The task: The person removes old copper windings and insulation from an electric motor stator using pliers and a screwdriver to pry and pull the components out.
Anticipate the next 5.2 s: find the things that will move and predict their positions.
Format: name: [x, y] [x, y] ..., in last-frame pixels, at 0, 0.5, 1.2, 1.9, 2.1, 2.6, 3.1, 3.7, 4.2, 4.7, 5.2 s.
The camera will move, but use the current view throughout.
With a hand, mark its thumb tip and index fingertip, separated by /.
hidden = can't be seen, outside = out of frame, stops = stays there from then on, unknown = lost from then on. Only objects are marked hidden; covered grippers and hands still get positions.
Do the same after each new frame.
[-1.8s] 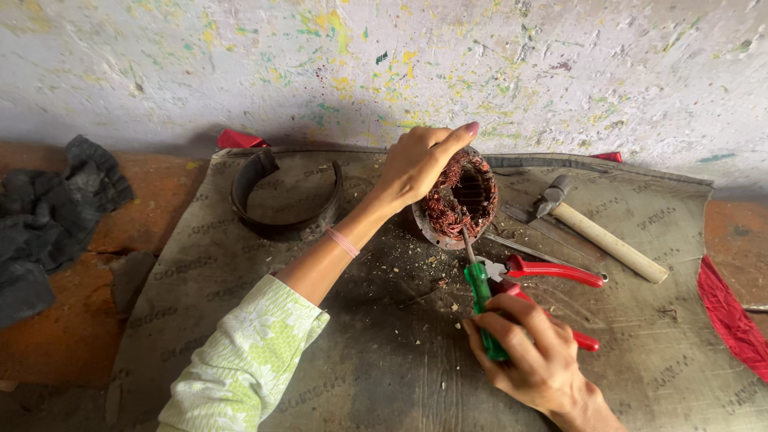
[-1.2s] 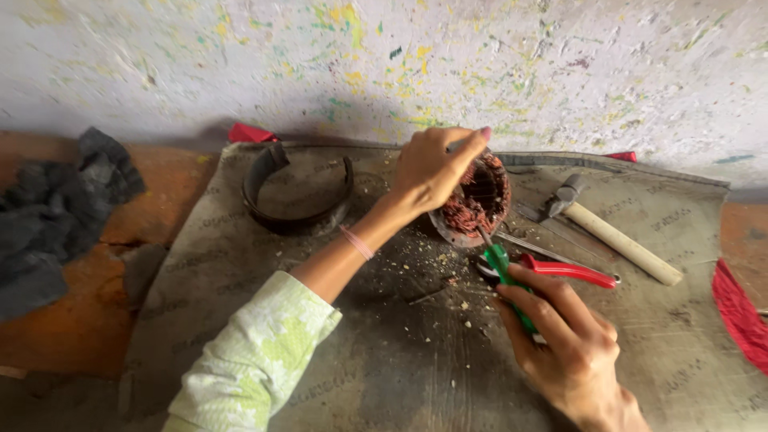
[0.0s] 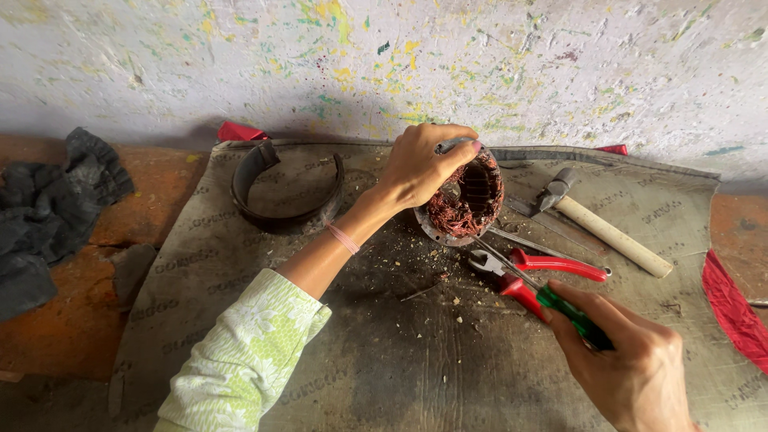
motor stator with copper windings: [460, 196] [458, 195] [459, 193] [460, 193] [459, 192] [463, 192] [458, 190] [458, 188] [459, 189] [442, 183] [437, 184]
green-handled screwdriver: [542, 293] [542, 282] [523, 286] [527, 285] [507, 279] [521, 296] [511, 286] [504, 275] [512, 278] [504, 192] [489, 253]
left hand: [474, 151]/[470, 144] [477, 152]/[472, 142] [473, 152]/[470, 141] [472, 154]/[466, 148] [467, 147]/[466, 148] [473, 151]/[473, 134] [470, 148]/[466, 142] [466, 154]/[459, 134] [463, 174]/[456, 134] [431, 164]/[427, 151] [443, 127]/[436, 130]
right hand: [553, 316]/[558, 283] [563, 303]/[555, 265] [551, 316]/[518, 275] [532, 311]/[521, 263] [509, 316]/[506, 261] [543, 302]/[518, 288] [519, 301]/[513, 254] [499, 296]/[500, 246] [515, 279]/[520, 272] [525, 134]/[511, 139] [486, 279]/[506, 221]

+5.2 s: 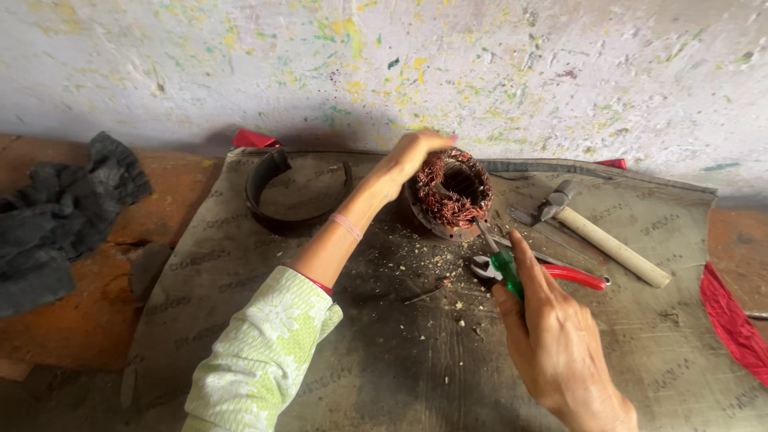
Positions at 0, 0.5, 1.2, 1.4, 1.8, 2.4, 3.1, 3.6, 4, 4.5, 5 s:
motor stator with copper windings: [449, 193] [451, 192] [439, 194] [436, 192] [442, 190] [442, 192] [431, 184] [435, 185] [437, 183] [433, 184] [440, 189]
green-handled screwdriver: [502, 262] [514, 259] [488, 237] [479, 236] [479, 234] [490, 230] [474, 196] [470, 159] [474, 159] [458, 166] [529, 229]
left hand: [457, 139]/[449, 141] [437, 143]/[451, 145] [422, 144]/[433, 149] [413, 117]/[438, 147] [418, 126]/[420, 123] [425, 131]/[416, 161] [461, 210]/[385, 143] [455, 209]/[416, 156] [458, 210]/[413, 149] [456, 210]/[415, 156] [454, 216]/[418, 157]
right hand: [498, 287]/[518, 231] [491, 290]/[518, 299] [484, 259]/[509, 224] [456, 260]/[499, 193] [451, 261]/[484, 198] [492, 248]/[496, 238] [529, 171]/[511, 181] [477, 75]/[473, 101] [479, 93]/[478, 121] [457, 103]/[458, 141] [587, 233]/[566, 254]

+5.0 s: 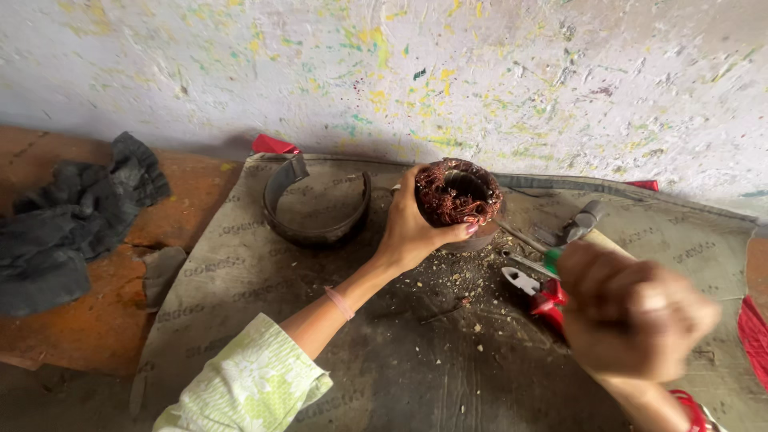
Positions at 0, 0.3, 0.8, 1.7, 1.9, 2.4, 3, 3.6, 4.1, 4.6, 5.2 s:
motor stator with copper windings: [457, 203] [464, 202] [463, 202] [459, 196] [457, 197] [452, 204] [459, 202] [488, 226] [472, 183] [461, 178] [462, 180]
green-handled screwdriver: [554, 259] [592, 218] [590, 189] [578, 182] [559, 171] [562, 166] [573, 261] [575, 343] [565, 320] [527, 285] [532, 285]
left hand: [471, 233]/[436, 169] [474, 235]/[441, 167] [475, 234]/[439, 166] [472, 226]/[433, 161] [471, 228]/[434, 162] [443, 155]/[428, 163] [462, 139]/[456, 135] [510, 197]/[509, 186] [479, 170]/[491, 135] [474, 158]/[475, 131] [472, 156]/[477, 130]
right hand: [620, 271]/[594, 288] [720, 168]/[693, 220] [712, 121]/[685, 173] [697, 99]/[669, 153] [664, 62]/[637, 133] [594, 89]/[581, 113] [584, 284]/[566, 251] [581, 366]/[580, 323] [570, 344]/[571, 304] [534, 305]/[526, 269] [536, 304]/[533, 269]

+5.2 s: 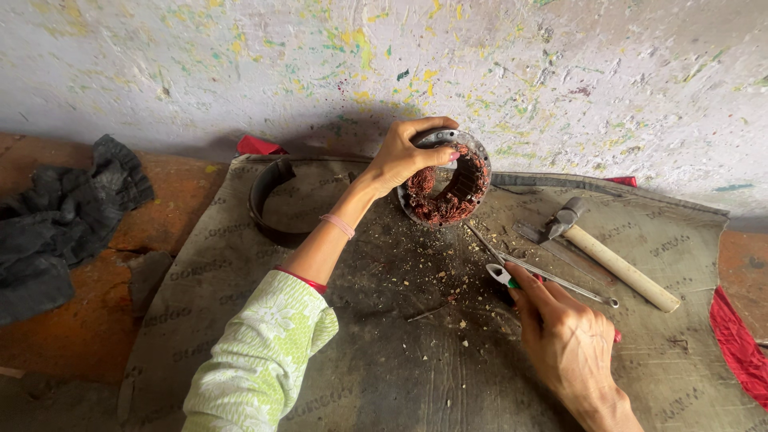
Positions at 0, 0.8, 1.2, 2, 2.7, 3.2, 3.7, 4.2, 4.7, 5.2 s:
green-handled screwdriver: [511, 277] [506, 264] [517, 269] [516, 272] [517, 265] [510, 266] [519, 253] [527, 217] [494, 252] [523, 263]
left hand: [453, 156]/[458, 131] [451, 152]/[457, 127] [450, 152]/[456, 128] [454, 153]/[457, 130] [453, 149]/[458, 129] [453, 150]/[458, 129] [455, 152]/[459, 130] [456, 152]/[458, 130] [450, 140]/[451, 121] [452, 151]/[455, 129]
right hand: [516, 295]/[512, 261] [512, 275]/[502, 247] [519, 287]/[507, 249] [519, 288]/[507, 254] [527, 281]/[513, 249] [518, 279]/[505, 248] [527, 263]/[507, 233] [528, 221]/[506, 222] [500, 285]/[494, 242] [526, 281]/[520, 249]

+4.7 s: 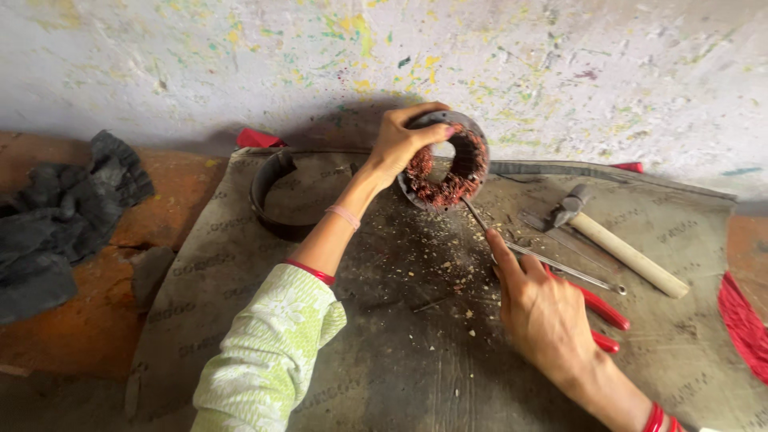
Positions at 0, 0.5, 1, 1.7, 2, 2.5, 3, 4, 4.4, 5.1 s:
green-handled screwdriver: [496, 244] [524, 254] [526, 246] [523, 263] [517, 262] [504, 255] [524, 244] [497, 251] [500, 230] [518, 251]
right hand: [502, 277]/[495, 233] [529, 272]/[522, 241] [532, 255]/[518, 226] [528, 281]/[516, 246] [522, 281]/[511, 241] [504, 277]/[495, 236] [527, 250]/[505, 223] [505, 243]/[501, 255] [501, 203]/[499, 208] [522, 269]/[512, 235]

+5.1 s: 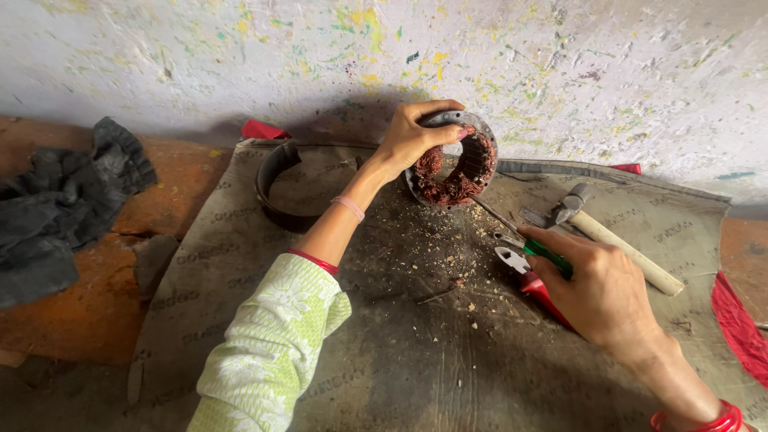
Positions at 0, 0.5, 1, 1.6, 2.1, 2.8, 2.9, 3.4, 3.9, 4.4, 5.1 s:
green-handled screwdriver: [528, 244] [524, 246] [518, 244] [501, 248] [483, 217] [495, 177] [481, 201] [576, 214] [543, 230] [553, 222] [552, 226]
right hand: [532, 262]/[522, 228] [531, 265]/[519, 233] [532, 258]/[511, 228] [502, 276]/[505, 226] [492, 242]/[488, 204] [488, 181]/[496, 174] [490, 217]/[492, 199] [581, 222]/[594, 206] [561, 238]/[554, 216] [556, 233]/[553, 211] [561, 233]/[561, 213]

